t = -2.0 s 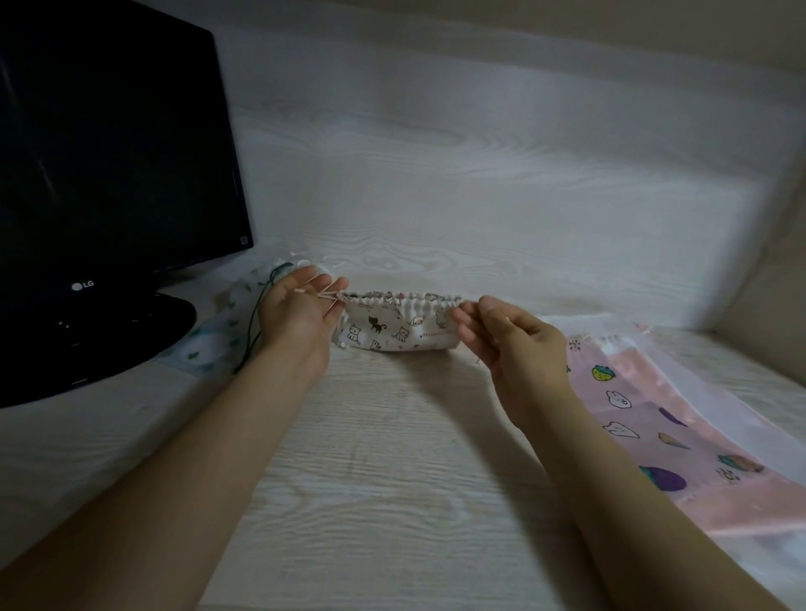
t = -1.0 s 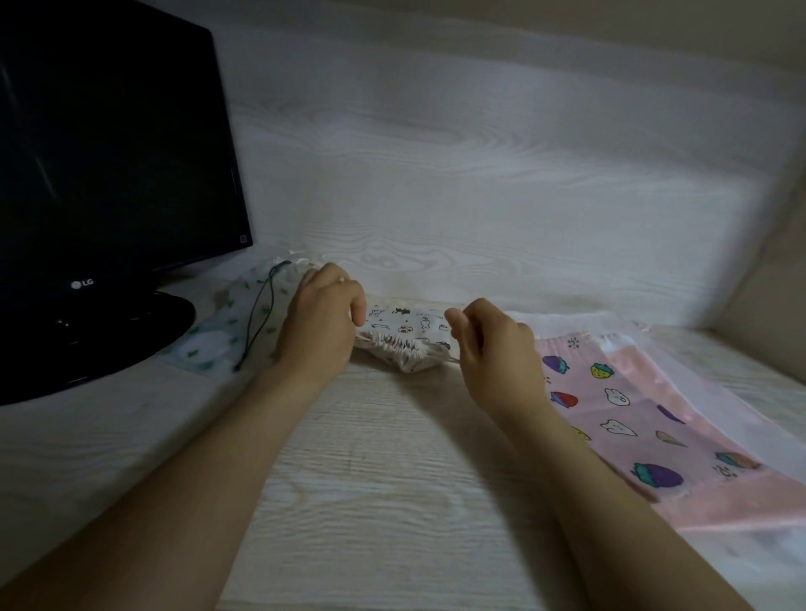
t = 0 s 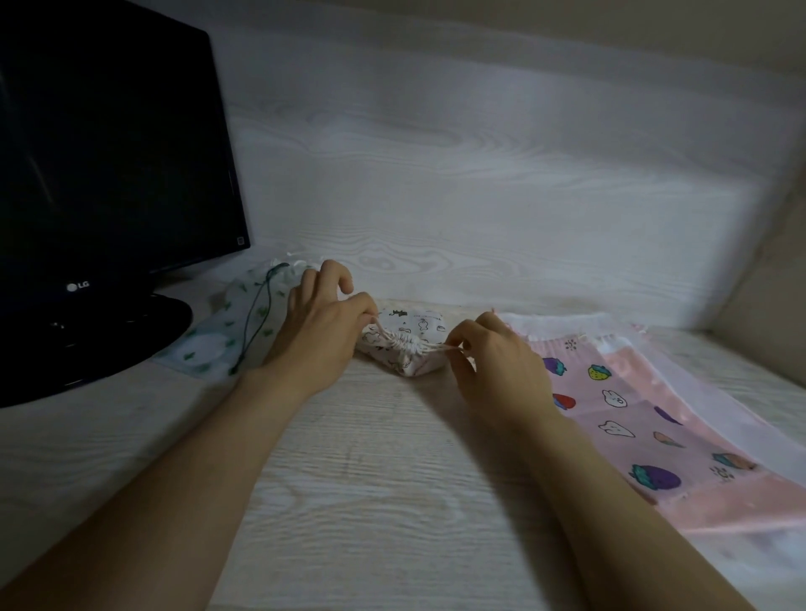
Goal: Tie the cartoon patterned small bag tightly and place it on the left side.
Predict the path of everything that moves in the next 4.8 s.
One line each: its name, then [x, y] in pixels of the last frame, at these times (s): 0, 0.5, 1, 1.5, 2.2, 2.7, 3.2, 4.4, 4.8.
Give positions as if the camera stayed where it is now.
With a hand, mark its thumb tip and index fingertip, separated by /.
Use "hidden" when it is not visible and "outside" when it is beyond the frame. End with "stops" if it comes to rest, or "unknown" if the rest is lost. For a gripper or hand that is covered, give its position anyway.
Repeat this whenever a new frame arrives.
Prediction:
white cartoon-print drawstring bag: [408, 340] [414, 344] [419, 351] [418, 359] [414, 369] [407, 376] [405, 372] [422, 370] [414, 362]
left hand: [365, 319]/[368, 321] [381, 320]/[404, 317] [408, 353]/[414, 318] [404, 372]/[416, 331] [404, 376]/[427, 336] [433, 350]/[438, 357] [417, 347]/[417, 357] [423, 357]/[429, 346] [390, 306]/[389, 339]
right hand: [446, 343]/[448, 343] [452, 346]/[440, 338] [454, 341]/[434, 325] [434, 353]/[432, 348] [463, 332]/[446, 319] [442, 328]/[436, 297] [415, 349]/[420, 322] [439, 334]/[422, 348] [442, 325]/[431, 343]

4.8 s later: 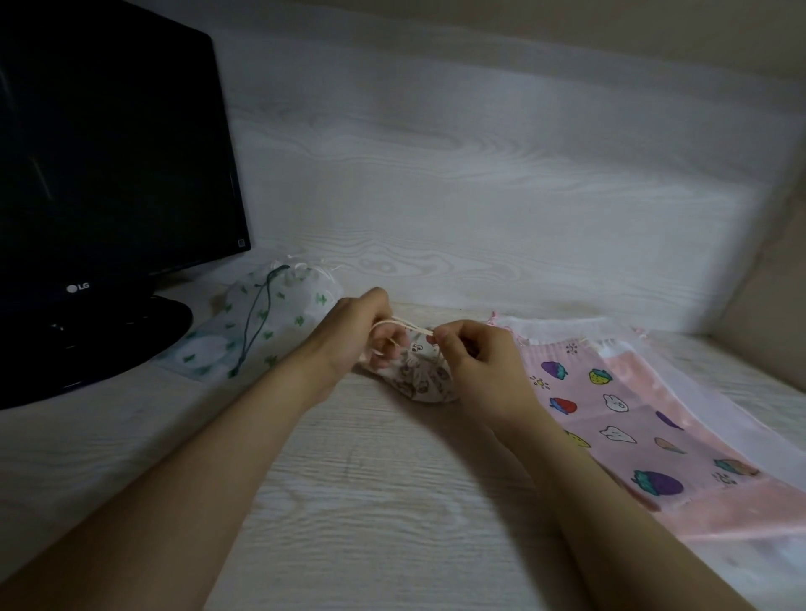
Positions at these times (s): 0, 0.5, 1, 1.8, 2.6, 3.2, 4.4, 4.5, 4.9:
left hand: [392, 310]/[391, 342] [400, 351]/[392, 351] [400, 346]/[398, 351] [400, 332]/[397, 343] [414, 321]/[407, 339] [408, 313]/[398, 335] [421, 343]/[423, 352] [423, 346]/[429, 350] [422, 346]/[422, 362]
right hand: [443, 328]/[433, 347] [439, 337]/[424, 345] [457, 333]/[448, 343] [451, 332]/[467, 344] [424, 341]/[425, 362] [426, 339]/[425, 368] [438, 335]/[433, 345] [437, 334]/[432, 343] [451, 336]/[446, 324]

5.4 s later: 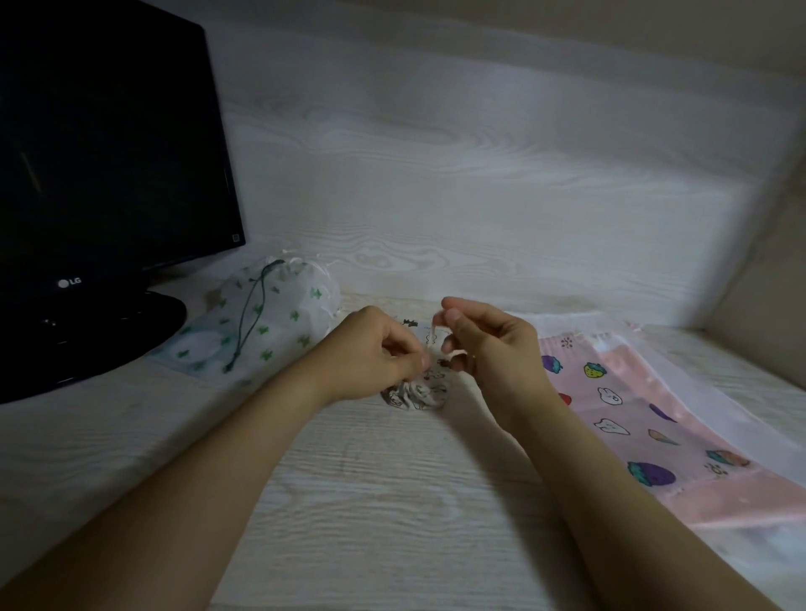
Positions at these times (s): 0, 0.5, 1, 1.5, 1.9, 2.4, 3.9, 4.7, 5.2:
left hand: [424, 361]/[427, 371] [413, 341]/[425, 350] [421, 369]/[430, 360] [419, 360]/[401, 322] [419, 355]/[409, 326] [408, 340]/[406, 330] [415, 314]/[381, 347] [441, 345]/[406, 367] [389, 338]/[392, 351]
right hand: [451, 318]/[445, 304] [416, 346]/[422, 334] [427, 360]/[414, 352] [428, 351]/[412, 345] [425, 355]/[413, 348] [425, 354]/[421, 362] [437, 339]/[428, 345] [435, 341]/[428, 347] [438, 335]/[432, 342]

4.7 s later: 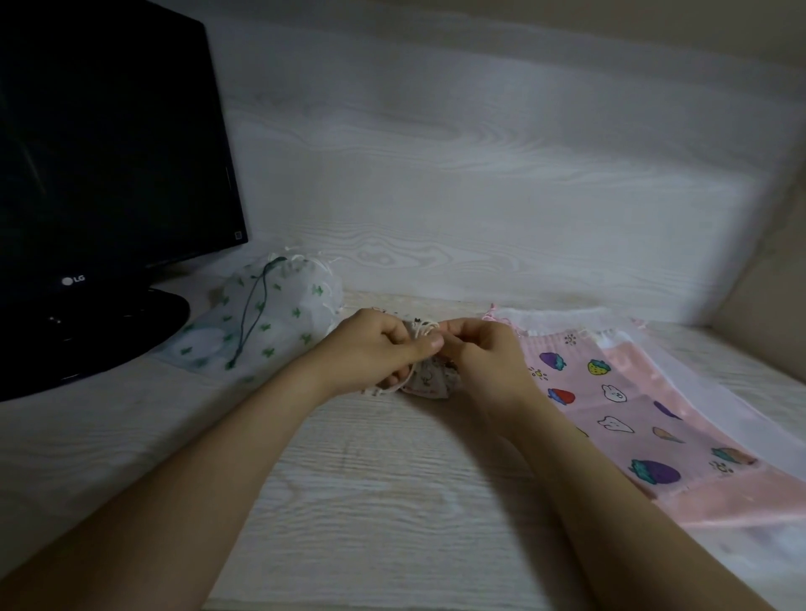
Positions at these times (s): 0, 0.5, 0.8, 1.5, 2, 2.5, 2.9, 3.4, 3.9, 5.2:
white cartoon-print drawstring bag: [424, 364] [421, 359] [412, 357] [406, 354] [411, 349] [405, 329] [331, 306] [270, 350] [248, 359] [240, 351]
pink cartoon-print drawstring bag: [620, 412] [620, 412] [620, 412] [620, 412] [620, 412] [620, 412] [620, 412] [620, 412] [620, 412] [599, 404]
left hand: [442, 342]/[407, 364] [391, 335]/[394, 348] [380, 312]/[366, 352] [340, 328]/[355, 322] [377, 342]/[391, 293] [399, 291]/[415, 292] [290, 233]/[290, 251] [260, 265]/[241, 256] [284, 294]/[266, 278] [433, 375]/[441, 372]
right hand: [437, 338]/[429, 344] [440, 332]/[434, 339] [431, 333]/[426, 333] [444, 332]/[460, 322] [461, 348]/[444, 314] [446, 297]/[451, 307] [363, 250]/[359, 265] [322, 289]/[330, 289] [303, 331]/[303, 316] [501, 343]/[504, 344]

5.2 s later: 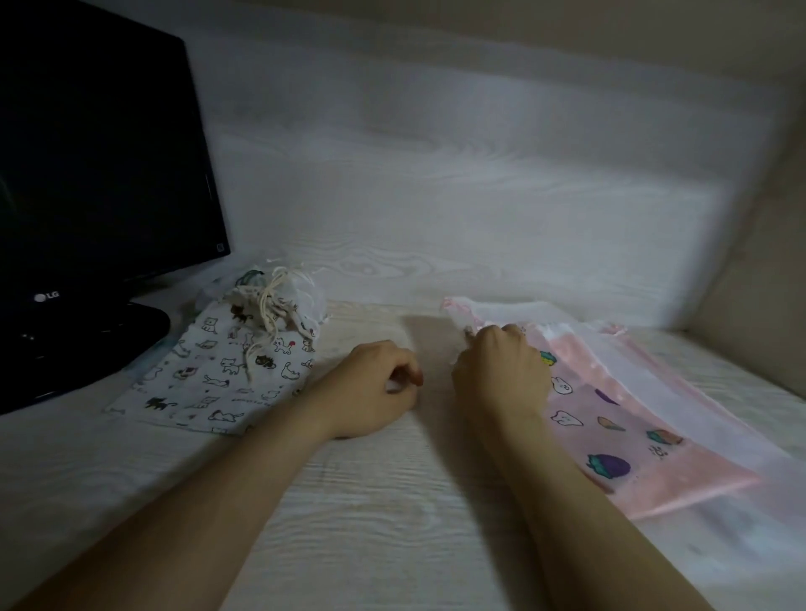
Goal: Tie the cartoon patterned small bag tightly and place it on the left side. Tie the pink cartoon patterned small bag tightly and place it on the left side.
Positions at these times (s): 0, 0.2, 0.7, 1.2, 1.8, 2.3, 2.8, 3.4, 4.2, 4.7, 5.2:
pink cartoon-print drawstring bag: [579, 409] [583, 409] [471, 307] [408, 336] [383, 357] [393, 371] [417, 360] [399, 341] [395, 339] [399, 336] [405, 344]
left hand: [414, 384]/[422, 382] [415, 385]/[421, 389] [398, 355]/[392, 297] [360, 322]/[362, 321] [356, 325]/[351, 322] [377, 351]/[353, 364] [383, 367]/[387, 374] [340, 336]/[347, 329] [318, 298]/[327, 296] [309, 299]/[315, 293] [363, 320]/[342, 310]
right hand: [481, 352]/[484, 353] [473, 354]/[486, 374] [445, 330]/[444, 319] [416, 365]/[424, 345] [471, 384]/[457, 348] [371, 388]/[394, 387] [468, 366]/[454, 351] [462, 357]/[452, 336] [471, 335]/[462, 318] [492, 323]/[474, 318] [478, 317]/[469, 313]

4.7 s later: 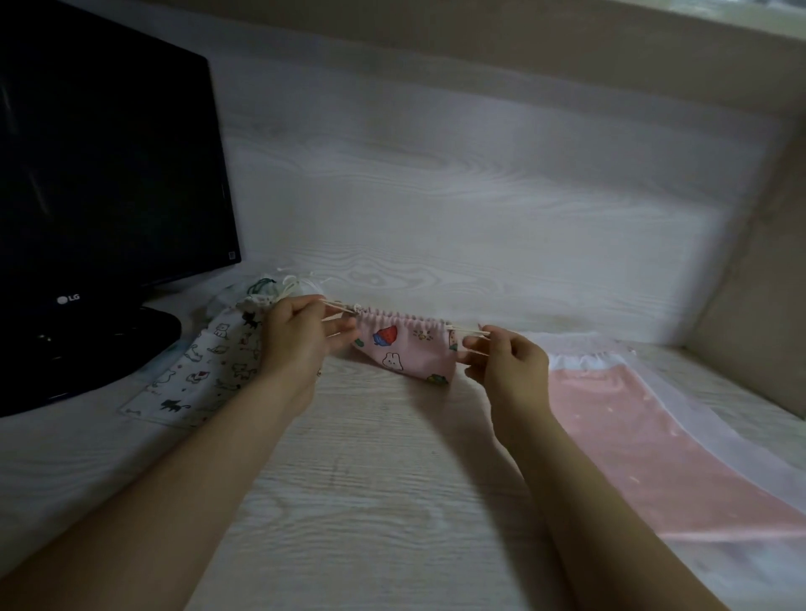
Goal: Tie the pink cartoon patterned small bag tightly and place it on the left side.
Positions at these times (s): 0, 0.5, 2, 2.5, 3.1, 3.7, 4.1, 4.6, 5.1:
pink cartoon-print drawstring bag: [405, 346] [411, 354] [411, 354] [404, 357] [413, 352] [412, 364] [408, 368] stops
left hand: [321, 308]/[326, 302] [373, 329]/[351, 319] [366, 351]/[368, 349] [372, 353]/[361, 365] [388, 357]/[386, 356] [390, 351]/[389, 365] [399, 355]/[406, 363] [405, 361]/[402, 375] [396, 349]/[396, 361]
right hand: [497, 335]/[479, 330] [484, 329]/[475, 325] [406, 385]/[405, 390] [426, 376]/[416, 365] [399, 383]/[407, 381] [437, 379]/[422, 354] [444, 376]/[427, 354] [408, 365]/[415, 362] [413, 363]/[414, 375]

